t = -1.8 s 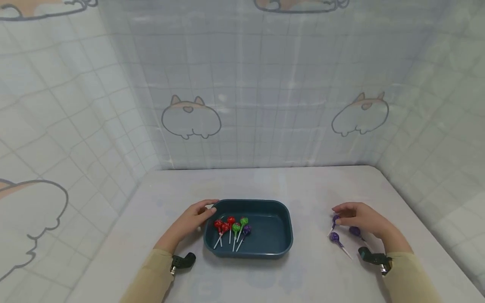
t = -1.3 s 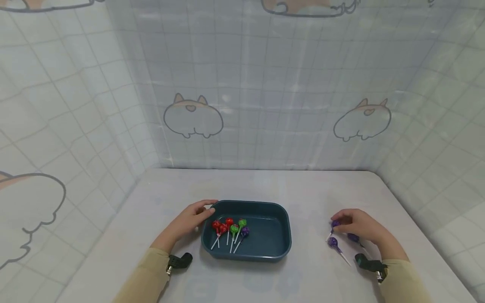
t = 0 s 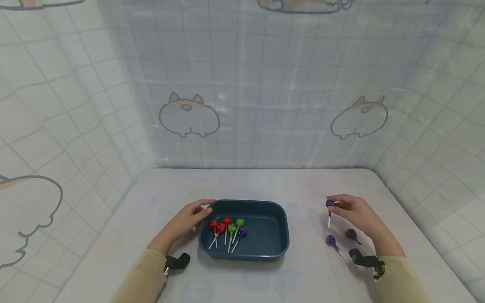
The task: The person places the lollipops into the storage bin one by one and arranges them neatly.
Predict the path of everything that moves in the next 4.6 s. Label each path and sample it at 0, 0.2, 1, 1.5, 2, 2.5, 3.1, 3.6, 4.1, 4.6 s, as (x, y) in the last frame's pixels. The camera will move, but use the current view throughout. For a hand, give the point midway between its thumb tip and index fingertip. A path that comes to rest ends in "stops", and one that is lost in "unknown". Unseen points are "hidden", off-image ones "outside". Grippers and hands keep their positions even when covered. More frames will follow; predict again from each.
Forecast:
purple lollipop: (330, 209) (327, 209) (310, 208) (284, 204) (262, 215) (254, 227) stops
right hand: (323, 206) (321, 206) (304, 205) (277, 201) (255, 212) (247, 225) (243, 227) (241, 227) (242, 227) (247, 221)

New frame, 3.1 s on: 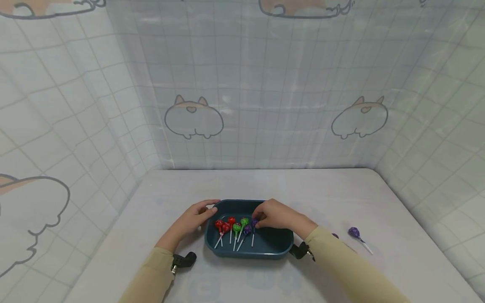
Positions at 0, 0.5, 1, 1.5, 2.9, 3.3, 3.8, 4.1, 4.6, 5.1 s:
purple lollipop: (356, 236) (356, 236) (356, 236) (356, 236) (356, 236) (356, 236) (356, 236) (355, 232) (353, 223) (348, 221)
right hand: (248, 225) (246, 226) (247, 226) (252, 220) (339, 217) (348, 220) (347, 232) (346, 234) (344, 222) (340, 219)

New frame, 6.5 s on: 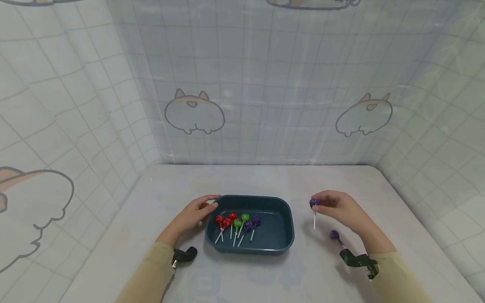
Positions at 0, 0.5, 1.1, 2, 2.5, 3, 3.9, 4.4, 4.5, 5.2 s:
purple lollipop: (314, 208) (291, 206) (268, 216) (261, 227) stops
right hand: (307, 207) (283, 204) (260, 214) (253, 226) (251, 225) (252, 223) (285, 208) (307, 215) (311, 216) (327, 226)

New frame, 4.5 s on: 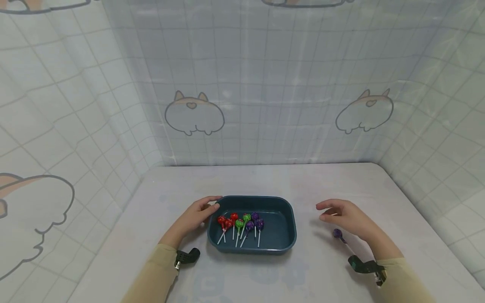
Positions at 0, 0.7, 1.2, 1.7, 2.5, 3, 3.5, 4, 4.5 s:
purple lollipop: (339, 237) (339, 237) (339, 235) (339, 236) (333, 222) (321, 211) (302, 206) (281, 208) (269, 217)
right hand: (313, 215) (331, 224) (329, 235) (329, 237) (325, 220) (314, 211) (293, 204) (272, 206) (262, 216)

